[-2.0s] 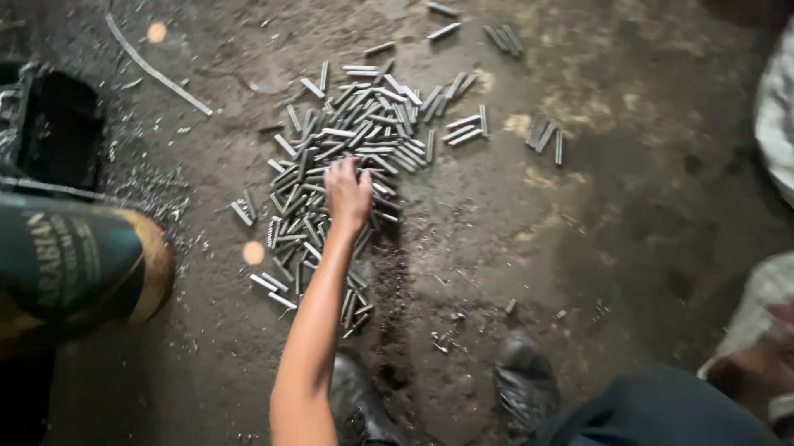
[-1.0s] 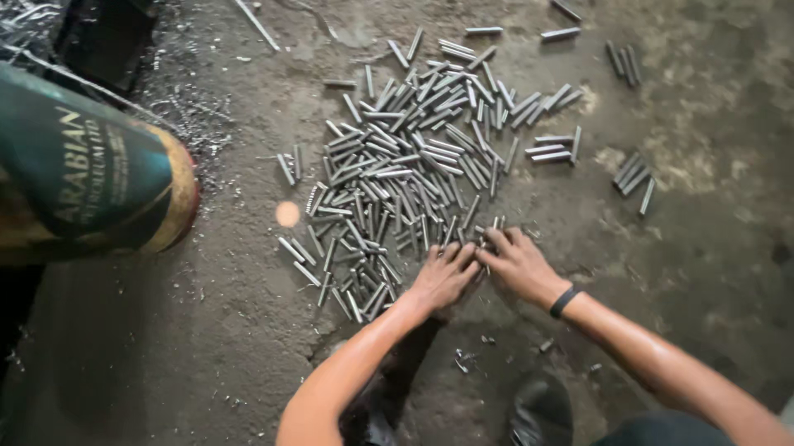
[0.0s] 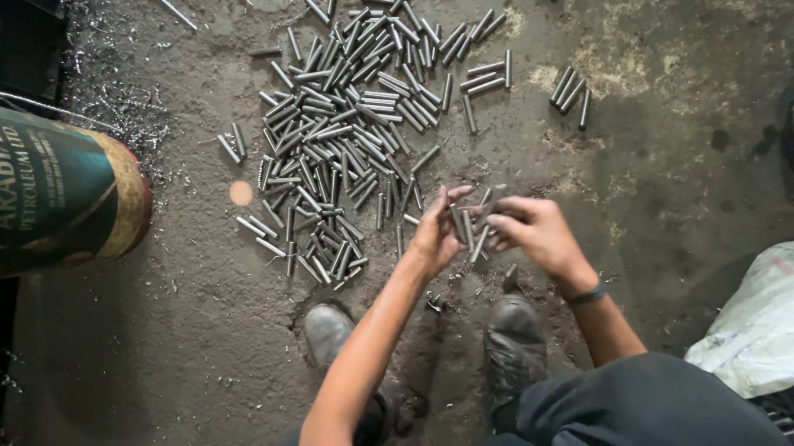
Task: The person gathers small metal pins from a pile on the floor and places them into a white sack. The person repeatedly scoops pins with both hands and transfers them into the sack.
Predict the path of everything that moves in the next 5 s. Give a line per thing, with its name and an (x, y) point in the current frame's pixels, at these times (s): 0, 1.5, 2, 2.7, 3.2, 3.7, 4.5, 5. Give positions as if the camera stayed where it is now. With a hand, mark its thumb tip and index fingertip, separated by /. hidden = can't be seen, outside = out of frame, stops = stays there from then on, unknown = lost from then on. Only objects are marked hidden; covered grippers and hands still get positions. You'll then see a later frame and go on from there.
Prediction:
bunch of metal pins: (457, 223) (401, 221) (394, 238) (379, 191) (373, 203) (363, 204) (360, 228) (359, 194)
bunch of metal pins: (489, 221) (489, 186) (517, 222) (470, 232) (472, 226) (464, 220) (408, 204) (408, 210)
left hand: (444, 195)/(466, 194) (418, 227)/(406, 226) (407, 245)/(391, 241) (392, 199)/(381, 198) (387, 210)/(382, 201) (379, 208)/(370, 209) (379, 233)/(371, 220) (367, 208)/(361, 189)
right hand: (501, 217)/(491, 208) (478, 190)/(498, 189) (506, 215)/(508, 219) (460, 243)/(474, 236) (452, 224)/(462, 230) (442, 225)/(456, 226) (416, 205)/(410, 197) (420, 212)/(414, 201)

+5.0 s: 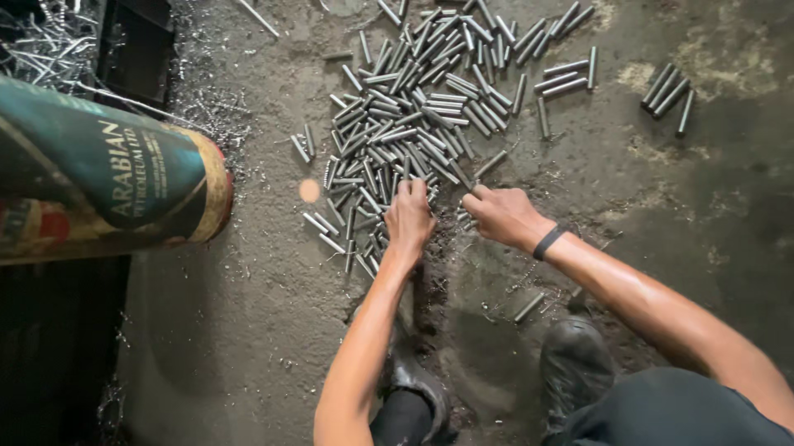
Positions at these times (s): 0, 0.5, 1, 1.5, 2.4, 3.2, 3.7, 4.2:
bunch of metal pins: (419, 196) (424, 190) (623, 209) hidden hidden hidden hidden hidden
bunch of metal pins: (468, 216) (500, 233) (723, 339) hidden hidden hidden hidden hidden
bunch of metal pins: hidden hidden hidden hidden hidden hidden (353, 270) (330, 259)
left hand: (426, 210)/(421, 191) (428, 198)/(430, 189) (626, 240)/(623, 213) outside (368, 236)/(354, 204) (375, 239)/(373, 225) (349, 265)/(356, 255) (328, 261)/(317, 235)
right hand: (481, 218)/(475, 207) (493, 243)/(505, 233) (740, 343)/(713, 321) outside (605, 287)/(592, 276) (410, 226)/(413, 218) (385, 216)/(391, 203) (396, 221)/(395, 214)

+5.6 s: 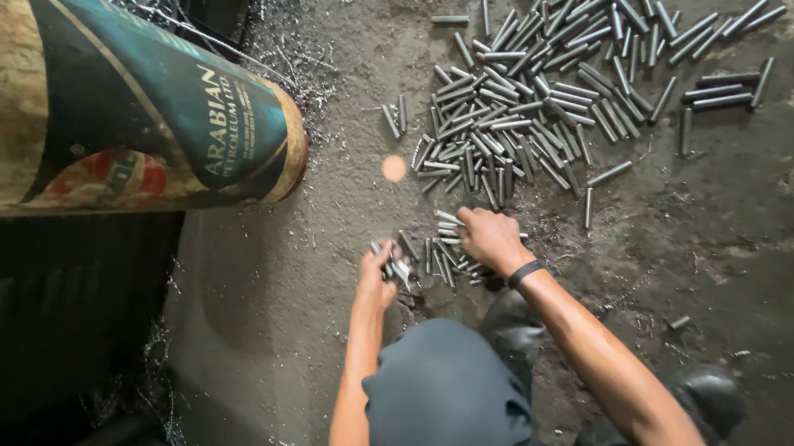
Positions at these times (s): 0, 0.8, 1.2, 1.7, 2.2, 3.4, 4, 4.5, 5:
bunch of metal pins: (395, 263) (429, 245) (402, 260) (577, 213) outside hidden hidden hidden hidden
bunch of metal pins: (457, 223) (451, 239) (461, 229) (670, 275) outside hidden hidden hidden hidden
bunch of metal pins: hidden hidden hidden hidden hidden hidden hidden (606, 175) (601, 206)
left hand: (389, 248)/(390, 247) (437, 259)/(418, 246) (416, 247)/(416, 253) (593, 225)/(582, 234) outside (517, 176)/(517, 137) (527, 166)/(538, 143) (523, 142)/(539, 141) (505, 150)/(506, 140)
right hand: (461, 229)/(466, 224) (452, 245)/(456, 243) (456, 241)/(468, 235) (683, 299)/(705, 298) outside (565, 167)/(562, 137) (561, 206)/(566, 189) (602, 178)/(603, 188) (589, 197)/(604, 213)

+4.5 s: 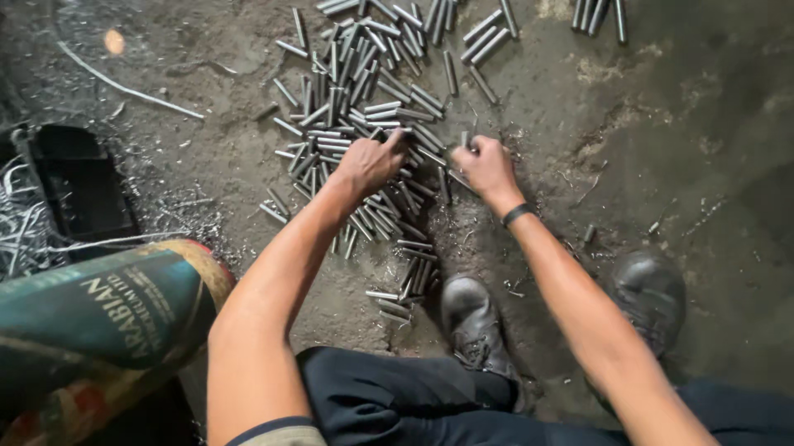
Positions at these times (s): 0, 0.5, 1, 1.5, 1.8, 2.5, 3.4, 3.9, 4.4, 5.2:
bunch of metal pins: hidden (381, 149) (404, 166) (398, 152) (386, 153) (423, 150) (394, 198) (417, 192) (415, 180) (365, 189)
bunch of metal pins: (466, 145) (479, 171) (469, 181) (468, 175) (450, 183) (459, 175) (415, 177) (469, 185) (479, 188) (400, 194)
left hand: (390, 159)/(403, 149) (383, 173)/(379, 164) (408, 183)/(403, 174) (406, 163)/(397, 158) (397, 163)/(396, 160) (424, 163)/(413, 157) (386, 200)/(387, 194) (407, 200)/(400, 200) (409, 194)/(398, 186) (363, 205)/(367, 199)
right hand: (464, 150)/(473, 155) (465, 171)/(486, 174) (460, 178)/(462, 183) (449, 176)/(464, 183) (445, 193)/(458, 182) (443, 186)/(448, 180) (423, 188)/(432, 180) (463, 186)/(454, 182) (463, 192)/(465, 191) (415, 203)/(412, 189)

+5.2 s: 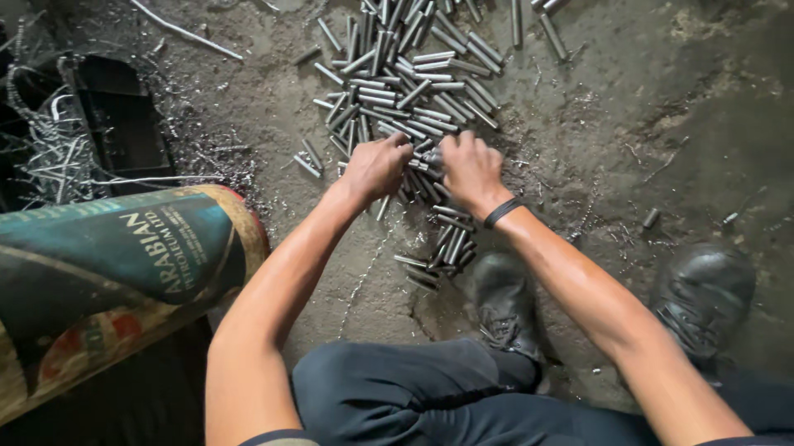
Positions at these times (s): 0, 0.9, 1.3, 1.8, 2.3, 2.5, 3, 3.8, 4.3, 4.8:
bunch of metal pins: (403, 149) (399, 138) (400, 143) (412, 154) (442, 164) (503, 164) outside hidden hidden hidden
bunch of metal pins: (439, 157) (449, 187) (443, 198) (450, 189) (670, 257) outside outside hidden hidden hidden
left hand: (399, 166)/(404, 160) (407, 152)/(397, 127) (391, 159)/(394, 144) (407, 168)/(404, 159) (444, 178)/(453, 154) (494, 187)/(495, 172) outside (467, 245)/(447, 233) (460, 231)/(443, 231) (423, 269)/(422, 255)
right hand: (454, 169)/(452, 153) (463, 199)/(450, 175) (453, 211)/(439, 202) (452, 200)/(445, 185) (719, 291)/(697, 247) outside outside (586, 135)/(586, 104) (475, 201)/(467, 188) (489, 229)/(478, 213)

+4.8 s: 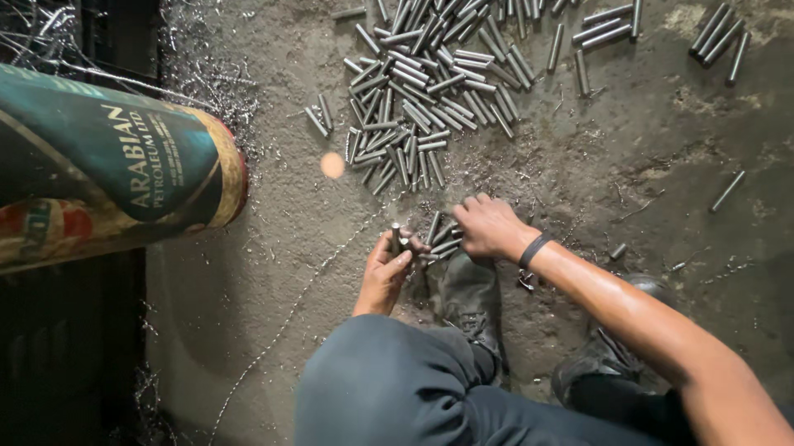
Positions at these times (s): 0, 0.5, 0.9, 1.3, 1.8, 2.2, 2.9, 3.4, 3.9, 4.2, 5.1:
bunch of metal pins: (401, 243) (386, 288) (391, 270) (400, 268) (375, 283) (392, 251) (417, 263) (382, 282) (365, 166) (364, 163) (397, 151)
bunch of metal pins: hidden (456, 203) (436, 231) (458, 207) (430, 238) (445, 219) (443, 218) (425, 245) (463, 203) (573, 152) (582, 169)
left hand: (407, 251)/(409, 237) (373, 257)/(387, 260) (402, 256)/(384, 265) (413, 262)/(393, 260) (369, 257)/(371, 258) (393, 250)/(388, 235) (425, 265)/(414, 256) (388, 270)/(385, 265) (365, 172)/(364, 162) (370, 172)/(359, 161) (406, 160)/(388, 153)
right hand: (471, 232)/(465, 215) (452, 220)/(452, 206) (435, 236)/(442, 225) (441, 219)/(455, 216) (435, 242)/(438, 239) (437, 229)/(446, 231) (428, 237)/(424, 205) (431, 263)/(432, 256) (452, 222)/(462, 212) (544, 164)/(565, 169) (591, 146)/(582, 137)

